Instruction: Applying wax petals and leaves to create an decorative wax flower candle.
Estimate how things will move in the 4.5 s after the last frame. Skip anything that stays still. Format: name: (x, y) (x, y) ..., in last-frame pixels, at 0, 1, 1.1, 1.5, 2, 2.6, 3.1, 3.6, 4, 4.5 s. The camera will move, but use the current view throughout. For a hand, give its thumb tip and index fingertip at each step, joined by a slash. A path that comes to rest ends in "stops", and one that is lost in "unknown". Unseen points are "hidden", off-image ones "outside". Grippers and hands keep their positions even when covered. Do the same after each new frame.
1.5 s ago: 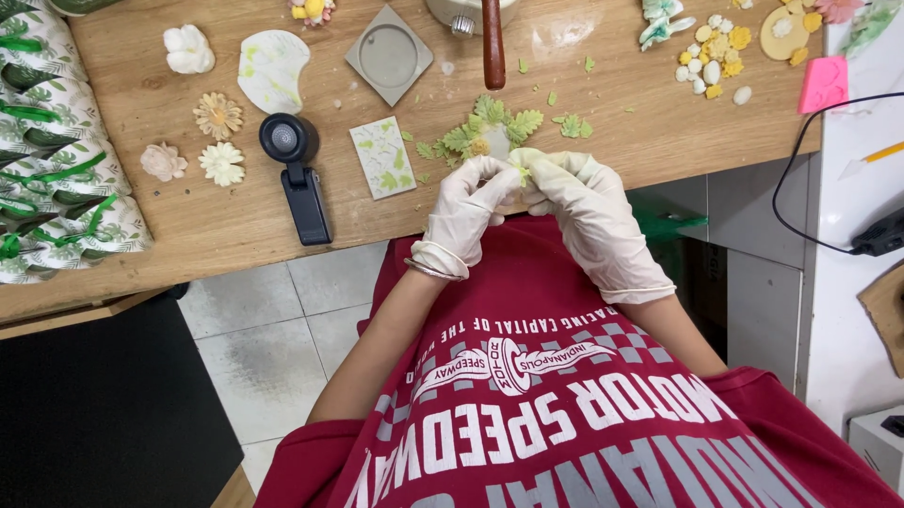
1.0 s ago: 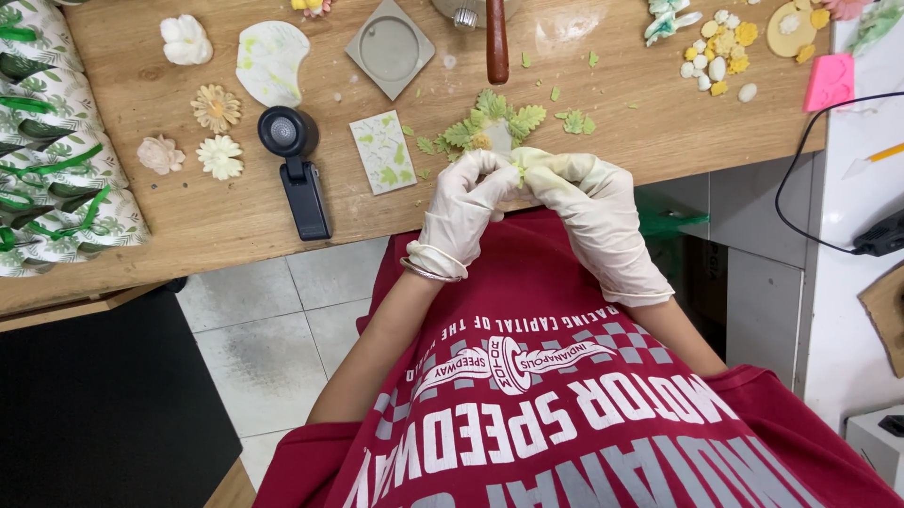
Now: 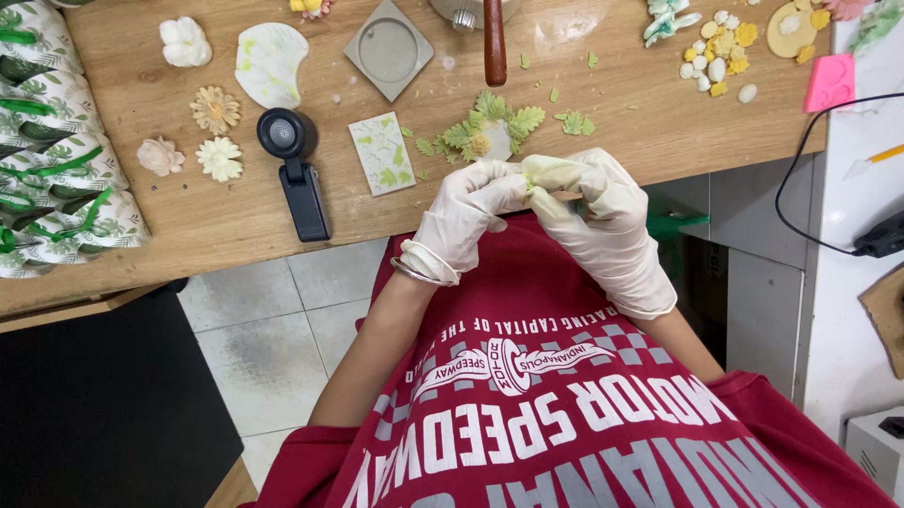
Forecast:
small metal spoon: hidden hidden hidden hidden hidden outside outside outside outside (524, 158)
small light green wax leaf: (528, 185) (531, 179) (527, 176) (519, 196) (500, 192) (474, 199) (464, 207) stops
left hand: (516, 181)/(526, 179) (518, 184)/(525, 180) (515, 179)/(520, 175) (518, 200)/(514, 196) (491, 195)/(479, 179) (465, 201)/(458, 193) (460, 206)/(460, 194) (452, 198)/(443, 190) stops
right hand: (533, 191)/(545, 188) (537, 193)/(545, 181) (547, 189)/(548, 170) (536, 185)/(530, 179) (554, 165)/(551, 163) outside outside outside outside (570, 167)/(564, 158)

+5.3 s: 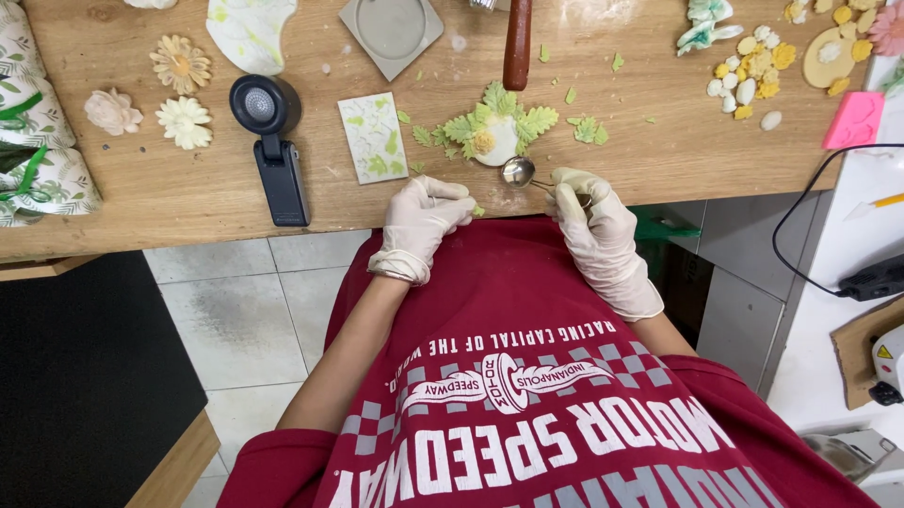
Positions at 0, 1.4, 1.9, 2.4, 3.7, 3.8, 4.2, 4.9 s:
small light green wax leaf: (477, 210) (509, 170) (505, 171) (506, 163) (512, 154) stops
left hand: (471, 202)/(458, 193) (497, 175)/(484, 175) (497, 172)/(480, 175) (496, 166)/(483, 172) (504, 161)/(501, 171) (506, 158)/(504, 173) (506, 158)/(497, 168) (497, 148)/(502, 158)
right hand: (560, 193)/(558, 183) outside outside (523, 165)/(516, 185) (517, 152)/(514, 174) (517, 152)/(514, 174) (517, 151)/(515, 170) (516, 150)/(513, 162)

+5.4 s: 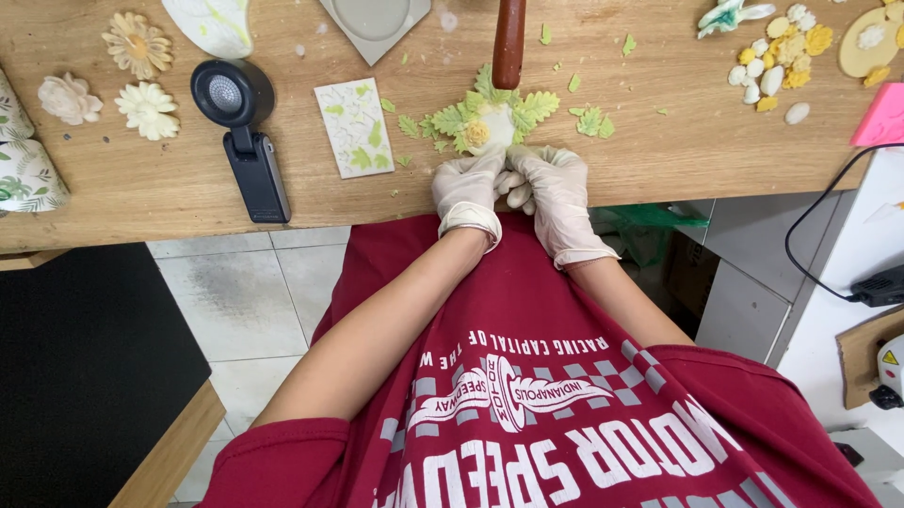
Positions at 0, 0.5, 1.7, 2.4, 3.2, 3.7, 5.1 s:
left hand: (498, 147)/(500, 158) (498, 146)/(496, 159) (500, 149)/(499, 160) (499, 148)/(498, 159) (466, 172)/(468, 181) (445, 175)/(438, 191) (447, 146)/(462, 184)
right hand: (514, 151)/(510, 163) (515, 150)/(509, 163) (514, 152)/(507, 162) (513, 151)/(504, 159) (512, 150)/(507, 154) (550, 152)/(536, 169) (642, 150)/(665, 139)

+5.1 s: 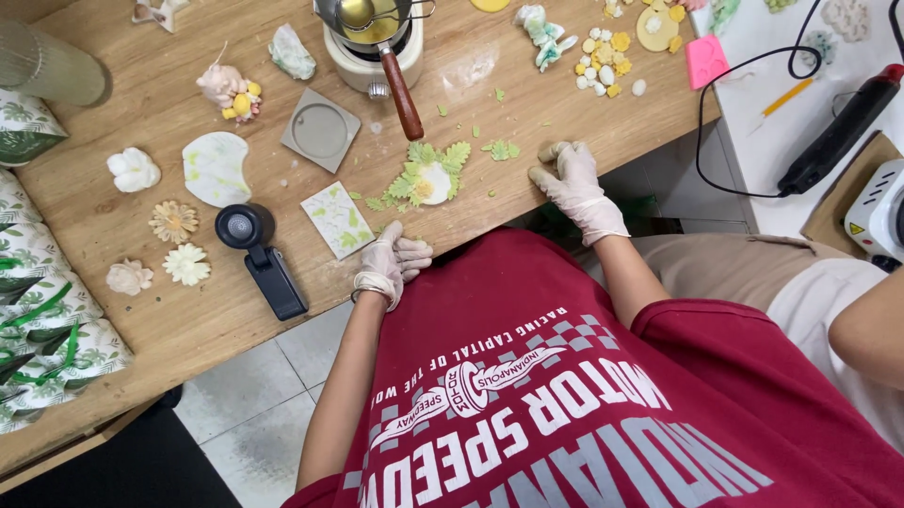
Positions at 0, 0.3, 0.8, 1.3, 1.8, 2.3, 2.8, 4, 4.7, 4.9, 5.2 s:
small green wax leaf: (500, 95) (500, 95) (476, 146) (450, 204) (408, 248) (409, 247) (409, 245) (409, 245) (420, 234) stops
tiny green wax leaf piece: (442, 109) (442, 109) (442, 109) (442, 109) (442, 109) (436, 117) hidden hidden (470, 150) stops
left hand: (397, 223)/(418, 247) (396, 226)/(417, 248) (395, 226)/(419, 248) (420, 247)/(423, 252) (392, 247)/(404, 256) (394, 249)/(405, 255) (347, 270)/(360, 270) (353, 281)/(364, 279) (402, 243)/(416, 240) (400, 241)/(411, 240) (392, 240)/(402, 240)
right hand: (533, 171)/(545, 159) (511, 99)/(521, 95) (499, 108)/(504, 105) (460, 204)/(462, 189) (441, 117)/(453, 110) (435, 122)/(441, 117) (438, 112)/(445, 106) (437, 107)/(446, 110) (418, 246)/(407, 229) (421, 243)/(410, 229) (440, 197)/(436, 181)

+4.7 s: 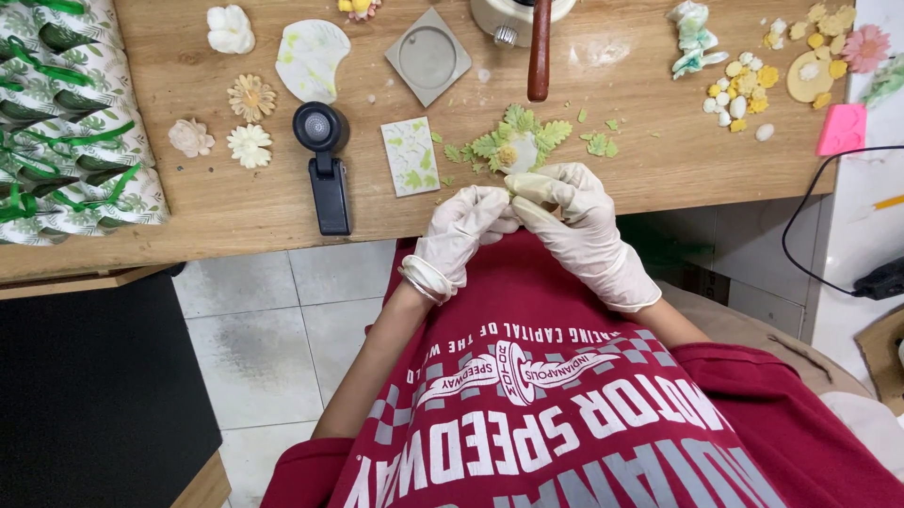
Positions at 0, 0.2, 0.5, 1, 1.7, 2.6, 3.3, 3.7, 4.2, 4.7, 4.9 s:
small green wax leaf: (510, 195) (509, 194) (504, 193) (481, 213) (497, 211) (490, 200) (474, 223) stops
left hand: (495, 198)/(506, 199) (495, 195)/(502, 197) (487, 191)/(494, 194) (471, 206)/(470, 215) (492, 201)/(488, 210) (487, 192)/(487, 199) (467, 213)/(465, 221) stops
right hand: (519, 207)/(518, 185) (523, 205)/(518, 186) (564, 163)/(564, 145) (602, 148)/(598, 150) (510, 206)/(503, 217) (542, 175)/(534, 188) outside outside outside outside outside

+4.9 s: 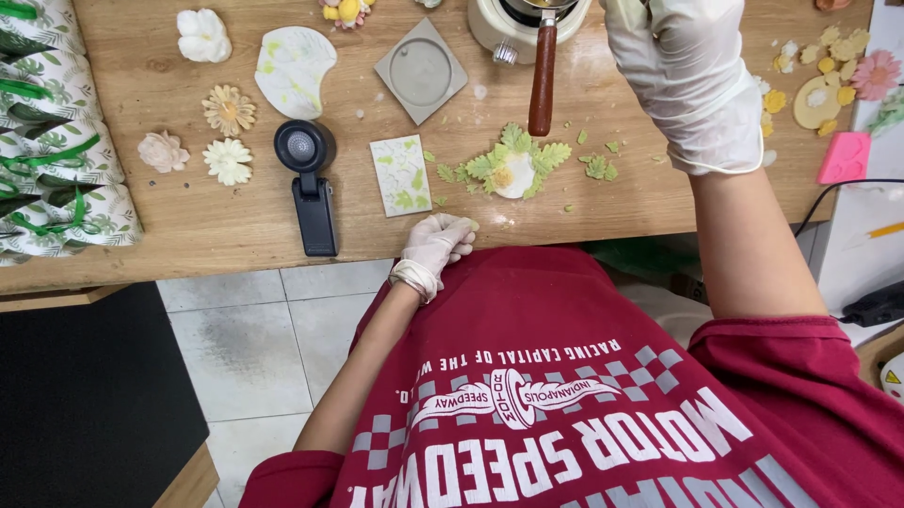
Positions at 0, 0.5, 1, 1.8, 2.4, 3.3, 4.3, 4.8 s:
small metal spoon: hidden hidden (558, 200) (528, 219) (525, 217) (524, 214) (531, 218) (625, 112)
small green wax leaf: (475, 226) (475, 228) (477, 228) (476, 228) (475, 228) (475, 228) (475, 226) (506, 215)
left hand: (467, 222)/(470, 228) (467, 225)/(470, 231) (471, 224)/(469, 232) (465, 223)/(463, 233) (463, 224)/(465, 232) (465, 225)/(462, 234) (465, 225)/(463, 235) (499, 211)/(497, 217)
right hand: outside/(621, 3) (670, 3)/(644, 36) (611, 227)/(612, 218) (564, 229)/(561, 216) (567, 223)/(563, 213) (570, 216)/(563, 209) (581, 219)/(571, 212) (718, 121)/(697, 120)

